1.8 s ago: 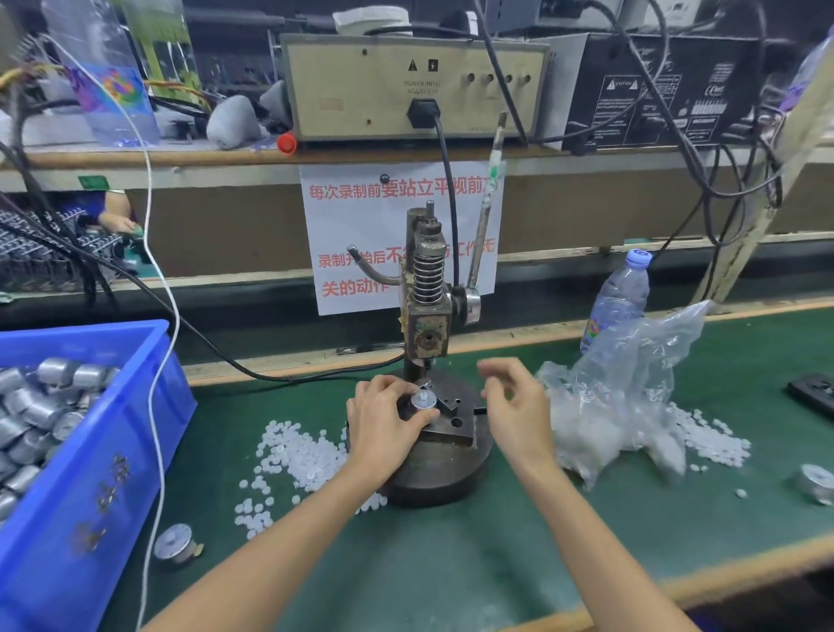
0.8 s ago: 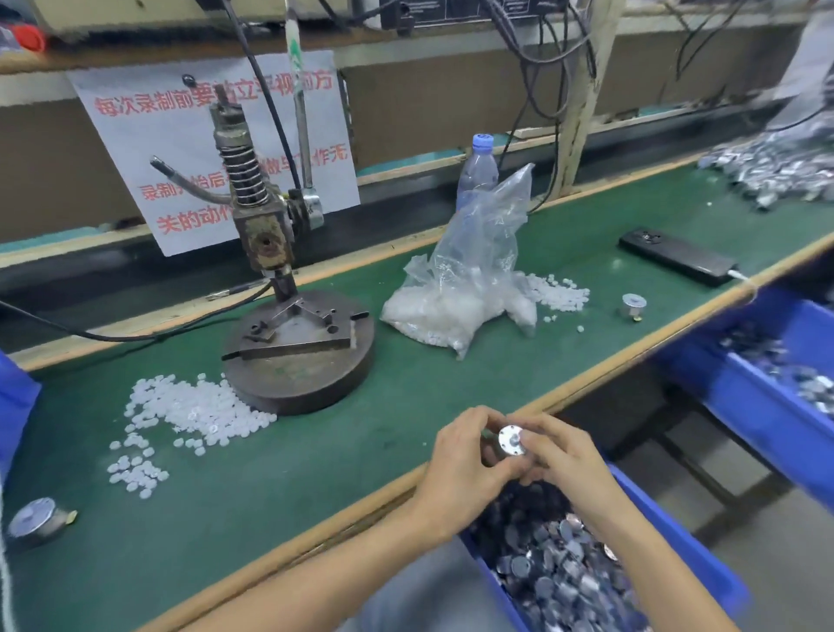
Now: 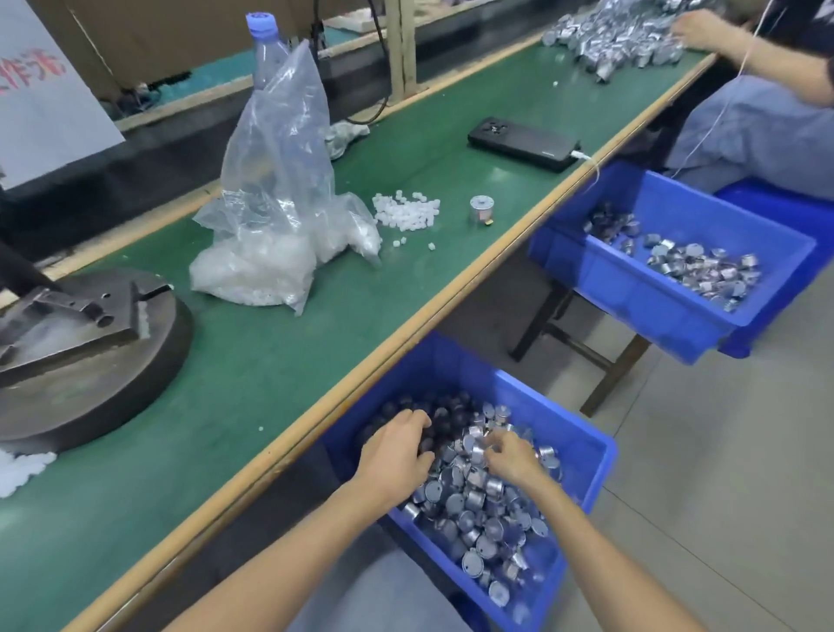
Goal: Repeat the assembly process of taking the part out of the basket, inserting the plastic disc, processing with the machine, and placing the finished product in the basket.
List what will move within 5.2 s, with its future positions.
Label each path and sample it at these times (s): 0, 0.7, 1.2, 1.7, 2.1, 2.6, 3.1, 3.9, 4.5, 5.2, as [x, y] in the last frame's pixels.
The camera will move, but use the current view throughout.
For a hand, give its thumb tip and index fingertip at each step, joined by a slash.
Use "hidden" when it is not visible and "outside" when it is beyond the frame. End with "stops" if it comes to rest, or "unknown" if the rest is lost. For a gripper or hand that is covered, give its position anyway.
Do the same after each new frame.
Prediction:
small silver cylindrical motor: [467, 436] [508, 454] [508, 454] hidden hidden hidden hidden hidden hidden hidden
left hand: [431, 443]/[428, 415] [449, 403]/[458, 374] [229, 342]/[239, 305] outside outside unknown
right hand: [488, 452]/[480, 446] [475, 366]/[461, 370] [249, 300]/[230, 316] outside outside outside outside outside outside outside

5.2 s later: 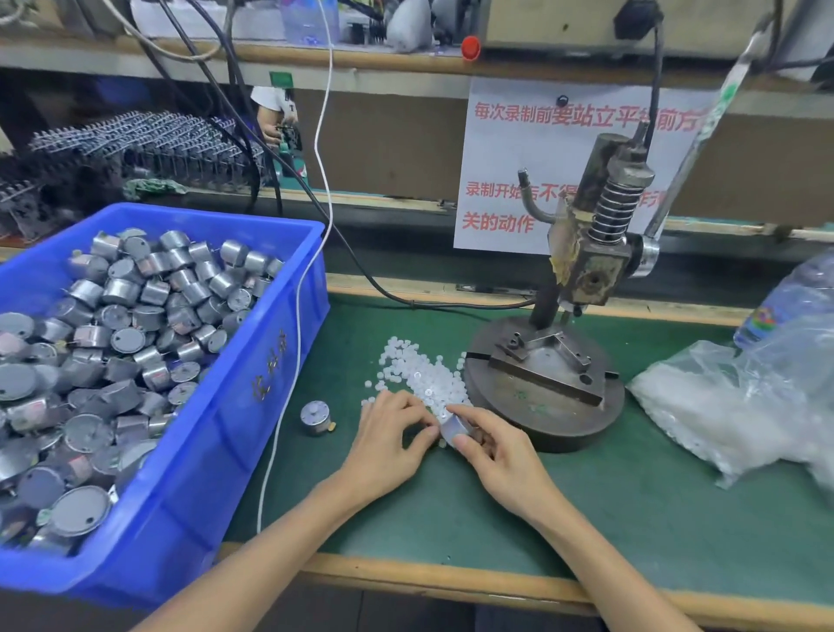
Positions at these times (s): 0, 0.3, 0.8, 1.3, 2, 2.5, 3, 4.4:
small silver cylindrical motor: [453, 429] [451, 430] [441, 435] [448, 428] [443, 429] [447, 421] [539, 370] [551, 346]
metal press lever handle: [704, 133] [704, 133] [704, 133] [704, 133] [704, 133] [704, 133] [704, 133] [814, 205]
left hand: [437, 425]/[439, 429] [405, 414]/[421, 408] [412, 424]/[429, 417] [439, 439]/[439, 434] [411, 426]/[424, 407] [428, 436]/[444, 396] [551, 382]/[541, 355] [563, 350]/[544, 330]
right hand: [452, 435]/[444, 407] [456, 436]/[442, 404] [445, 442]/[431, 408] [455, 430]/[440, 398] [446, 453]/[429, 419] [452, 427]/[442, 402] [568, 356]/[553, 374] [788, 187]/[764, 206]

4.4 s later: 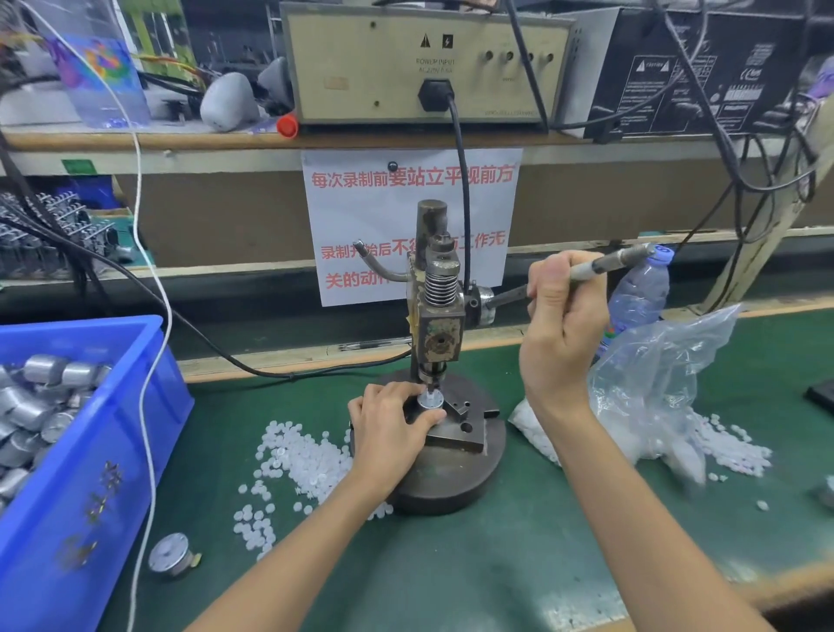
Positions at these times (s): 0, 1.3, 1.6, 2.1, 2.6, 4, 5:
small silver cylindrical motor: [430, 400] [723, 625] outside hidden hidden hidden hidden
metal press lever handle: [571, 274] [499, 215] stops
left hand: [441, 402]/[422, 384] outside/[734, 614] outside outside outside [75, 419]/[70, 383] outside
right hand: [559, 251]/[546, 269] [730, 592]/[699, 604] outside outside outside [195, 400]/[186, 397] outside

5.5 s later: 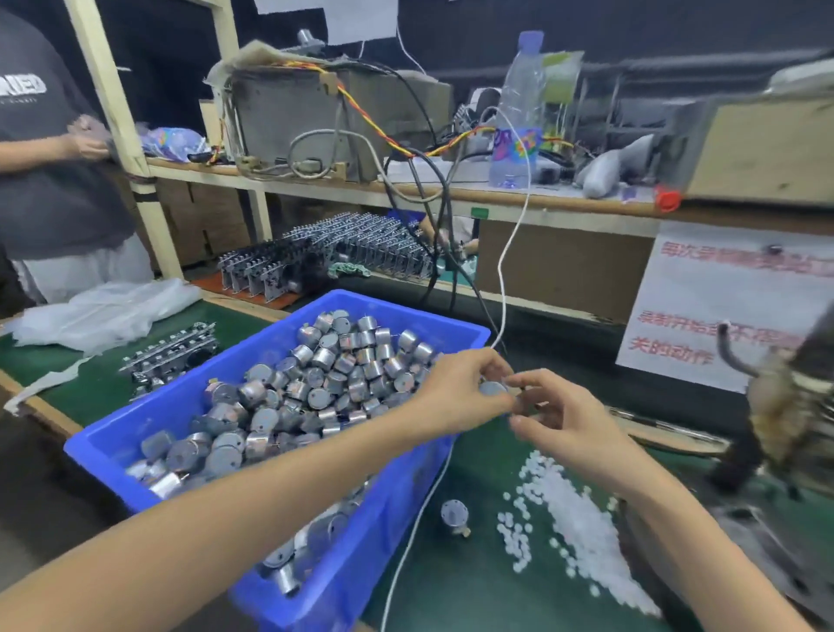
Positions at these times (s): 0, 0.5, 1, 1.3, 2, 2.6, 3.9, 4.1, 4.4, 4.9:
small silver cylindrical motor: [494, 391] [678, 559] [669, 570] [664, 567] [629, 601] [622, 596] [642, 610] [646, 612] [635, 613] [631, 611]
left hand: [514, 395]/[511, 377] [637, 535]/[621, 546] [610, 582]/[605, 574] outside/[578, 619] [598, 584]/[600, 589] [608, 598]/[603, 583] [621, 629]/[618, 631] [619, 629]/outside [625, 625]/[624, 621] [620, 616]/[620, 613]
right hand: [510, 422]/[501, 391] [653, 570]/[663, 554] [649, 571]/[650, 558] [655, 565]/[654, 545] [626, 603]/[620, 580] [619, 599]/[611, 573] [642, 613]/[632, 582] [646, 614]/[634, 581] [633, 616]/[627, 588] [631, 612]/[622, 587]

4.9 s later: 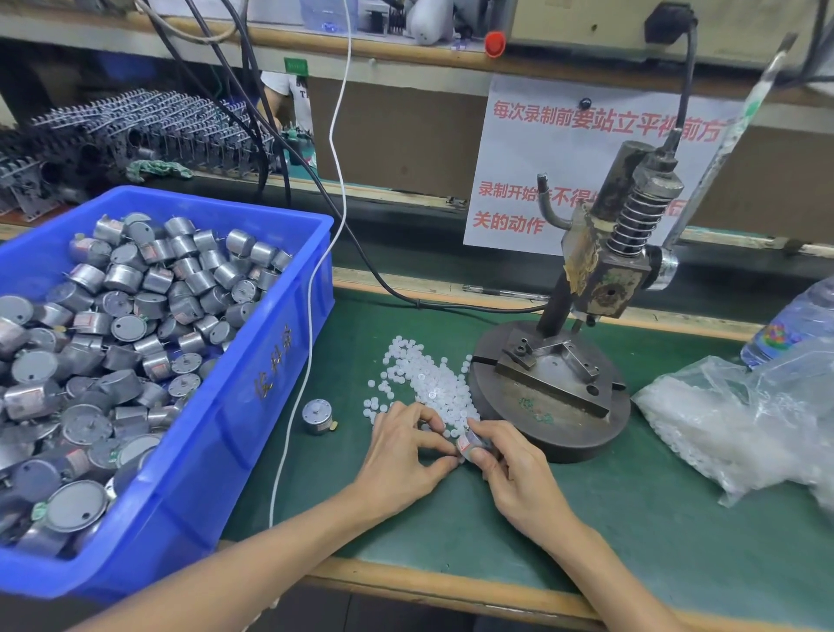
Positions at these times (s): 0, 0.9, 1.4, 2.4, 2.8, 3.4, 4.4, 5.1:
small silver cylindrical motor: [472, 443] [465, 445] [468, 444] [472, 443] [472, 443] [465, 448] [518, 426] [562, 354]
left hand: [463, 449]/[464, 447] [465, 440]/[462, 430] [451, 441]/[455, 438] [460, 449]/[457, 445] [461, 448]/[458, 443] [458, 447]/[455, 444] [521, 435]/[534, 399] [584, 363]/[562, 338]
right hand: [471, 444]/[465, 427] [467, 459]/[456, 430] [471, 447]/[464, 432] [475, 445]/[471, 425] [474, 444]/[468, 426] [470, 453]/[461, 428] [521, 395]/[504, 419] [606, 392]/[597, 376]

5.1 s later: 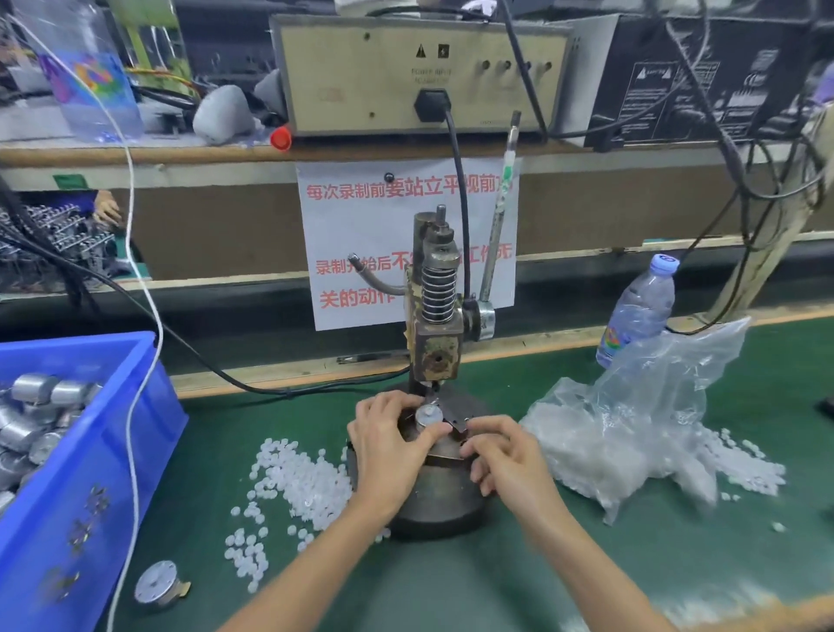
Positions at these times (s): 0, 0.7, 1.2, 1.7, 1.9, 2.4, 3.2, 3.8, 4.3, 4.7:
small silver cylindrical motor: [429, 417] [429, 417] [428, 418] [457, 454] [518, 483] [708, 628] hidden hidden hidden hidden
metal press lever handle: [500, 206] [553, 240] [567, 277] [493, 213] stops
left hand: [450, 421]/[427, 400] [450, 422]/[427, 403] [447, 421]/[424, 403] [476, 469]/[457, 441] [539, 500]/[525, 470] outside/[717, 618] outside outside outside [554, 574]/[568, 580]
right hand: [478, 445]/[464, 432] [556, 184]/[551, 222] [578, 233]/[560, 253] [514, 446]/[499, 441] [531, 474]/[516, 481] [714, 616]/[693, 620] outside outside outside [649, 541]/[655, 578]

